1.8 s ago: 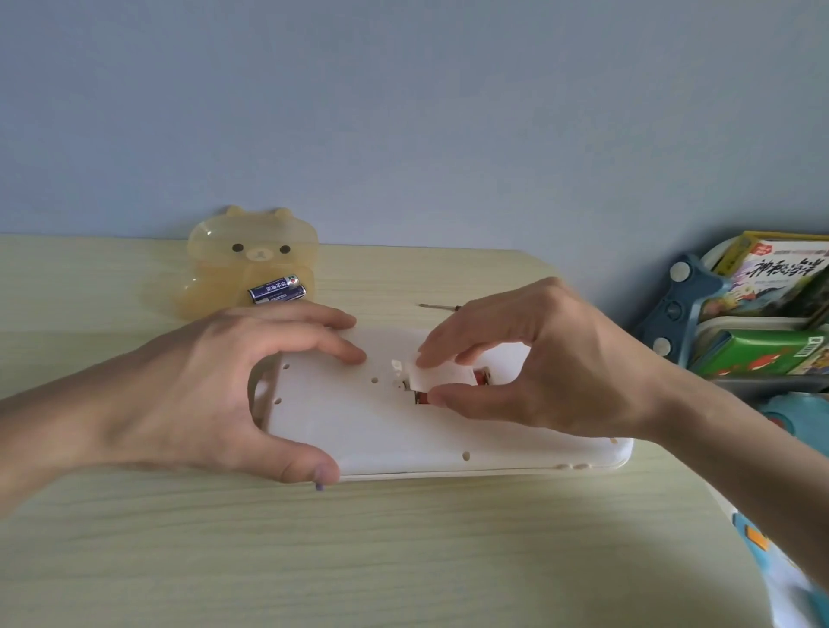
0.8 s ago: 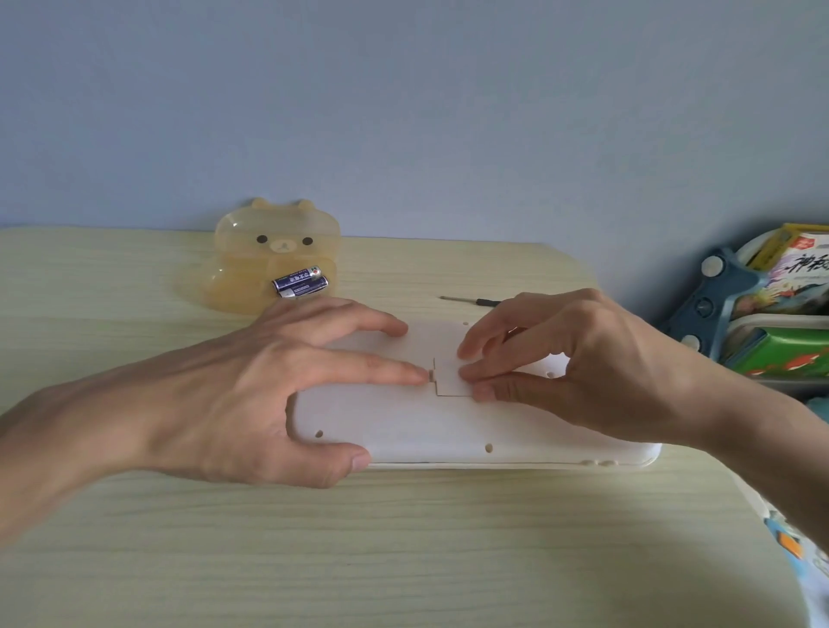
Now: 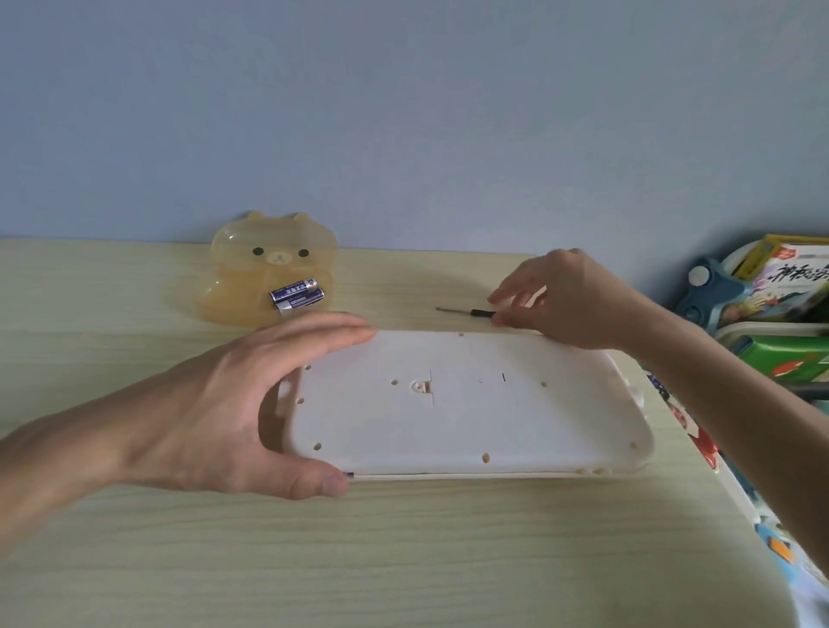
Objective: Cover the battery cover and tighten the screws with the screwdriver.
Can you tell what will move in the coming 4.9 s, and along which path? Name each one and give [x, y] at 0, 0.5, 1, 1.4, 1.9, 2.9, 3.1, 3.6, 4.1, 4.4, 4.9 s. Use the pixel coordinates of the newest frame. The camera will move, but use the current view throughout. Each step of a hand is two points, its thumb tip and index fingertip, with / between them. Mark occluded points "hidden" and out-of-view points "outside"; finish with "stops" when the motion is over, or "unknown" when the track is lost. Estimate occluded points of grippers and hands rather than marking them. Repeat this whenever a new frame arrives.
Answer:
small black-handled screwdriver: [479, 313] [464, 286] [463, 356] [460, 350] [433, 343] [435, 341] [435, 346] [439, 356] [450, 343] [450, 351] [467, 289]
left hand: [340, 509]/[383, 330] [340, 506]/[378, 321] stops
right hand: [491, 316]/[489, 306] [492, 293]/[490, 295] [498, 340]/[478, 332] [487, 333]/[467, 322] [458, 301]/[438, 307] [441, 314]/[454, 326] [426, 323]/[462, 337] [436, 339]/[448, 345] [439, 337]/[435, 329] [443, 331]/[481, 360] [480, 283]/[477, 288]

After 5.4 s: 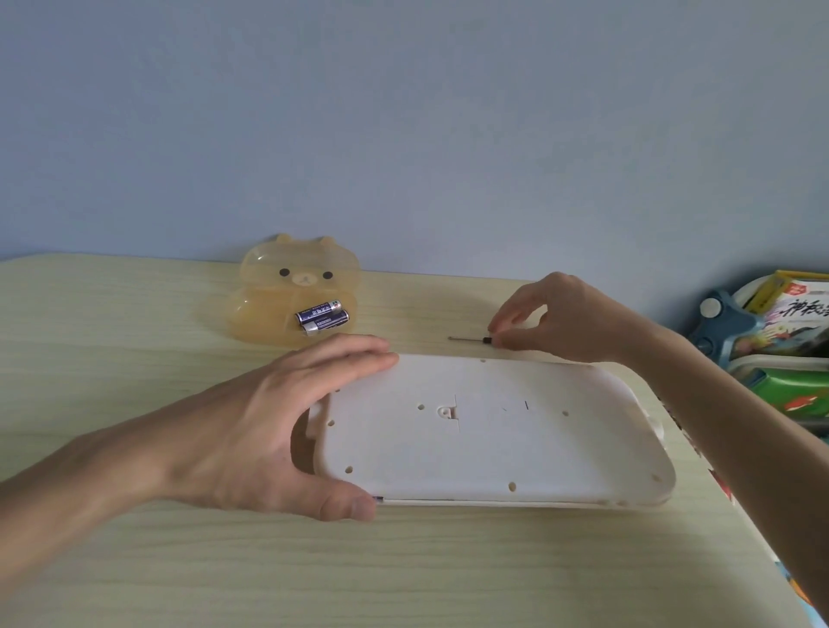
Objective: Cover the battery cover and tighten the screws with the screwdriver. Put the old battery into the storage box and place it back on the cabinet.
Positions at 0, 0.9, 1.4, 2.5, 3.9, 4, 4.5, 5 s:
yellow bear-face storage box: [297, 291] [295, 291] [279, 306] [323, 312] hidden hidden hidden hidden
left hand: [374, 523]/[404, 352] [238, 279]/[236, 248] [236, 264]/[239, 271] [322, 341]/[317, 275] unknown
right hand: [494, 337]/[493, 336] [366, 282]/[364, 265] [332, 281]/[354, 273] [461, 334]/[456, 307] unknown

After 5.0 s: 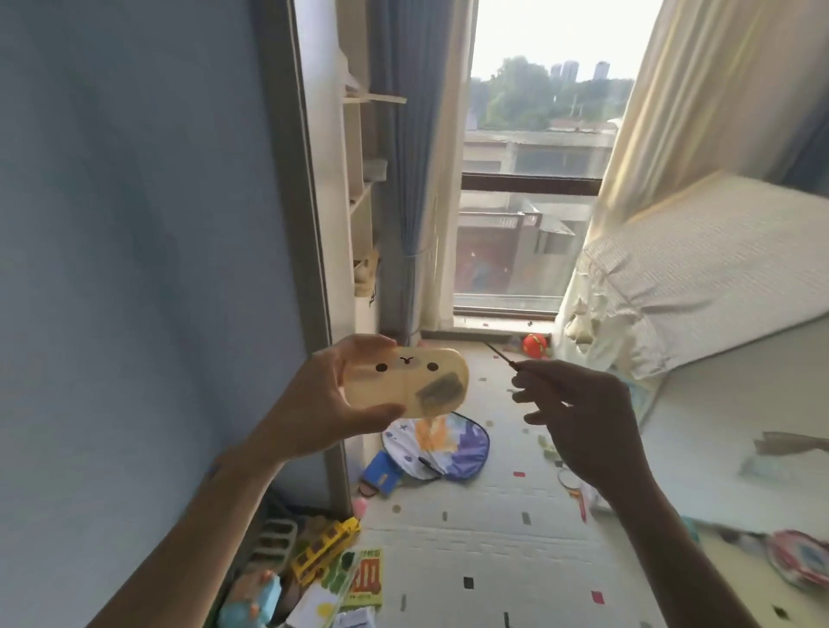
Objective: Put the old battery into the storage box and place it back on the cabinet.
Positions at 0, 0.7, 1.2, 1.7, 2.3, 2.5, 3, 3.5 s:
small black-handled screwdriver: [513, 365] [573, 261] [555, 209] [530, 173] [450, 151] [421, 148] [385, 153] [367, 177]
yellow bear-face storage box: [405, 381] [524, 258] [516, 210] [502, 174] [430, 158] [404, 158] [369, 172] [358, 185]
left hand: [402, 410]/[391, 344] [523, 267]/[516, 243] [515, 214]/[510, 200] [504, 176]/[495, 169] [434, 161]/[424, 152] [410, 161]/[396, 153] [375, 176]/[361, 166] [365, 188]/[347, 181]
right hand: [528, 375]/[516, 368] [580, 263]/[575, 268] [560, 210]/[559, 214] [533, 175]/[530, 175] [452, 155]/[450, 153] [420, 153]/[419, 153] [378, 160]/[377, 163] [361, 182]/[361, 185]

